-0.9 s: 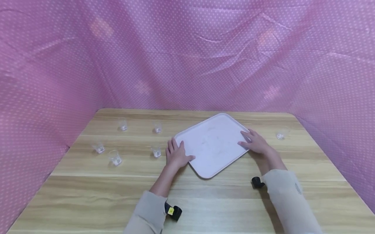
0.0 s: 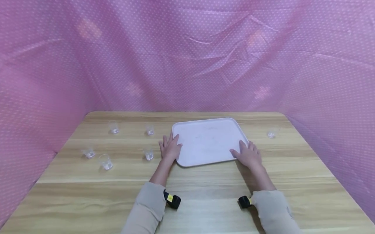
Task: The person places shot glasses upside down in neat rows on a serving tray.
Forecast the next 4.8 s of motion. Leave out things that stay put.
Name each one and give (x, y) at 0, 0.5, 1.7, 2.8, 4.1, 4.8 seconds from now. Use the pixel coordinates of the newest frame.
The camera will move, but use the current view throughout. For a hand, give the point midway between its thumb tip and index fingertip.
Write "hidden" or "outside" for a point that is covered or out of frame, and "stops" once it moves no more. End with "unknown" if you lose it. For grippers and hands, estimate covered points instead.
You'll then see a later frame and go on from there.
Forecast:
left hand: (178, 139) (182, 147) (179, 148) (175, 142) (175, 146) (175, 146)
right hand: (234, 145) (234, 140) (235, 146) (236, 145) (273, 135) (270, 133)

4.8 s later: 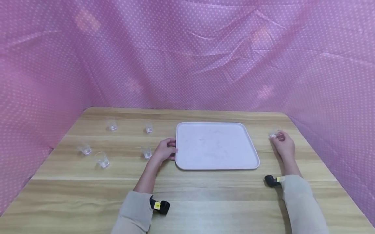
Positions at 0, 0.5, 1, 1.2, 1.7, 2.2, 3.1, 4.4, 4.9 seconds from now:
clear shot glass: (274, 134) (274, 135) (271, 137) (267, 138) (261, 135) (254, 130) (250, 131) (246, 137) (246, 138)
right hand: (272, 134) (270, 136) (265, 137) (262, 139) (255, 135) (250, 132) (251, 128) (243, 132) (251, 131)

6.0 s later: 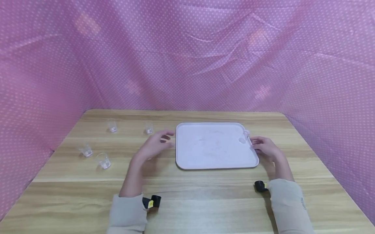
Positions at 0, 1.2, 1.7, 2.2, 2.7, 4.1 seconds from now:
clear shot glass: hidden (148, 153) (148, 152) (148, 152) (155, 149) (213, 133)
left hand: (171, 138) (147, 153) (148, 155) (149, 154) (155, 152) (211, 139)

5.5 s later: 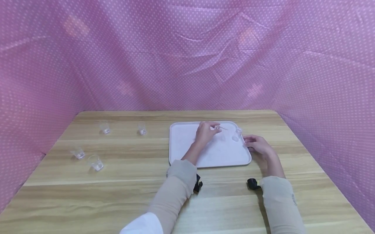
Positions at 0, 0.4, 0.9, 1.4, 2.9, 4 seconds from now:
clear shot glass: (221, 131) (223, 132) (226, 133) (228, 134) stops
left hand: (218, 127) (221, 126) (227, 129) (228, 130) (206, 118) (136, 121)

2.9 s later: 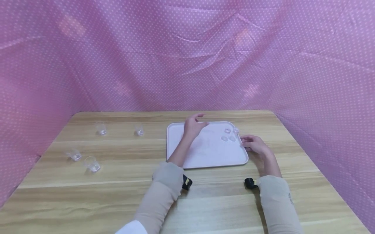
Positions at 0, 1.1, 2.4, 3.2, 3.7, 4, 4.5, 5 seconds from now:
clear shot glass: (139, 131) (139, 131) (138, 130) (142, 130) (158, 122) (170, 117) (190, 116) (206, 122)
left hand: (204, 118) (133, 122) (138, 131) (143, 131) (157, 124) (168, 121) (188, 119) (203, 125)

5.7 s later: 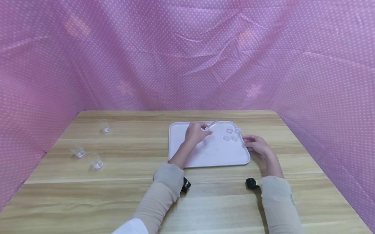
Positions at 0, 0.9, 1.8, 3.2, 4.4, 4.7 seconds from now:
clear shot glass: (211, 128) (215, 133) (219, 134) stops
left hand: (208, 129) (215, 129) (220, 130) (184, 120) (101, 138) (93, 146)

